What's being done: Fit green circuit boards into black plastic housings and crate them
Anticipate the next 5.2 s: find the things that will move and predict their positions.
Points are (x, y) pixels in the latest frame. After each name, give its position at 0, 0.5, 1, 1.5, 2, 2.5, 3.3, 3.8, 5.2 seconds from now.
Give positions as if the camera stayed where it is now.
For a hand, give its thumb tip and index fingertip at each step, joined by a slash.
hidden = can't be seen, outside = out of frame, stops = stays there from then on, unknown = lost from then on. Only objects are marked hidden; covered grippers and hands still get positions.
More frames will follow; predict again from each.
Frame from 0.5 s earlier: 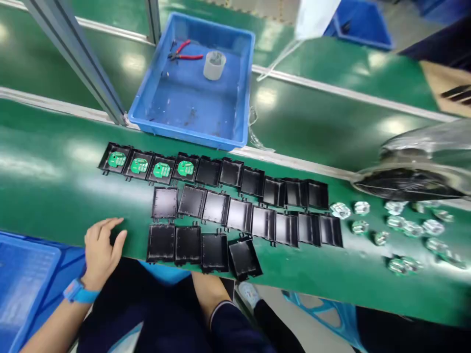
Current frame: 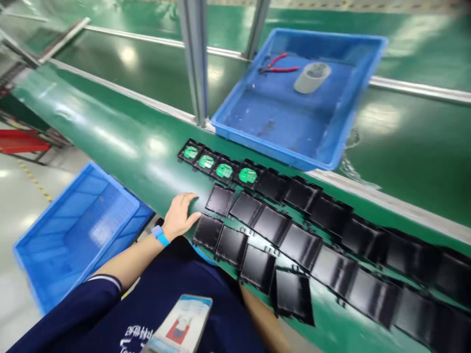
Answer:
green circuit board: outside outside outside outside outside outside outside outside (215, 231)
black plastic housing: (232, 245) (232, 245) (225, 237) (231, 238) (239, 238) stops
black plastic housing: (294, 295) (294, 295) (294, 289) (283, 274) (293, 284) stops
left hand: (201, 215)/(198, 197) (205, 232)/(207, 209) (228, 265)/(233, 247) unknown

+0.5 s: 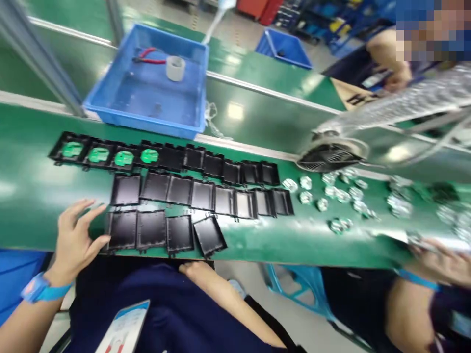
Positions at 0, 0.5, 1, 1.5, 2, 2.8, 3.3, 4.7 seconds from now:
green circuit board: (290, 184) (290, 184) (290, 184) (290, 184) (295, 184) (304, 182) (343, 187) (123, 224)
black plastic housing: (152, 228) (150, 226) (152, 223) (155, 218) stops
black plastic housing: (210, 236) (208, 232) (200, 227) (205, 229) stops
left hand: (109, 232)/(103, 205) (151, 250)/(149, 229) unknown
right hand: (183, 284)/(185, 286) (205, 255)/(203, 241) (190, 252)/(188, 240) (311, 253)/(300, 245) (304, 245)/(296, 241) (309, 246)/(296, 240) (357, 222)/(340, 211) (126, 215)/(127, 215)

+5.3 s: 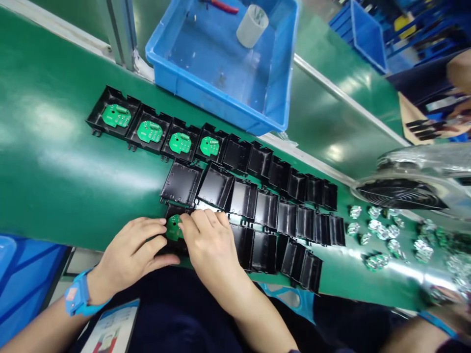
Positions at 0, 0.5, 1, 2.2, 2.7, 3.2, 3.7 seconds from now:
green circuit board: (174, 228) (175, 226) (182, 222) hidden (217, 240) hidden hidden
black plastic housing: (177, 230) (178, 228) (182, 227) hidden (216, 242) hidden hidden
black plastic housing: (293, 260) (293, 260) (293, 260) (324, 270) (293, 257) (288, 259) (288, 259)
black plastic housing: (311, 272) (311, 272) (311, 272) (355, 285) (322, 270) (314, 268) (314, 268)
left hand: (173, 254)/(165, 243) (172, 252)/(166, 242) (174, 249)/(181, 231) unknown
right hand: (185, 224)/(183, 222) (185, 226)/(184, 218) (177, 253)/(189, 230) (330, 278)/(321, 269) (312, 273)/(315, 265) (419, 283)/(400, 271) (389, 245)/(377, 236)

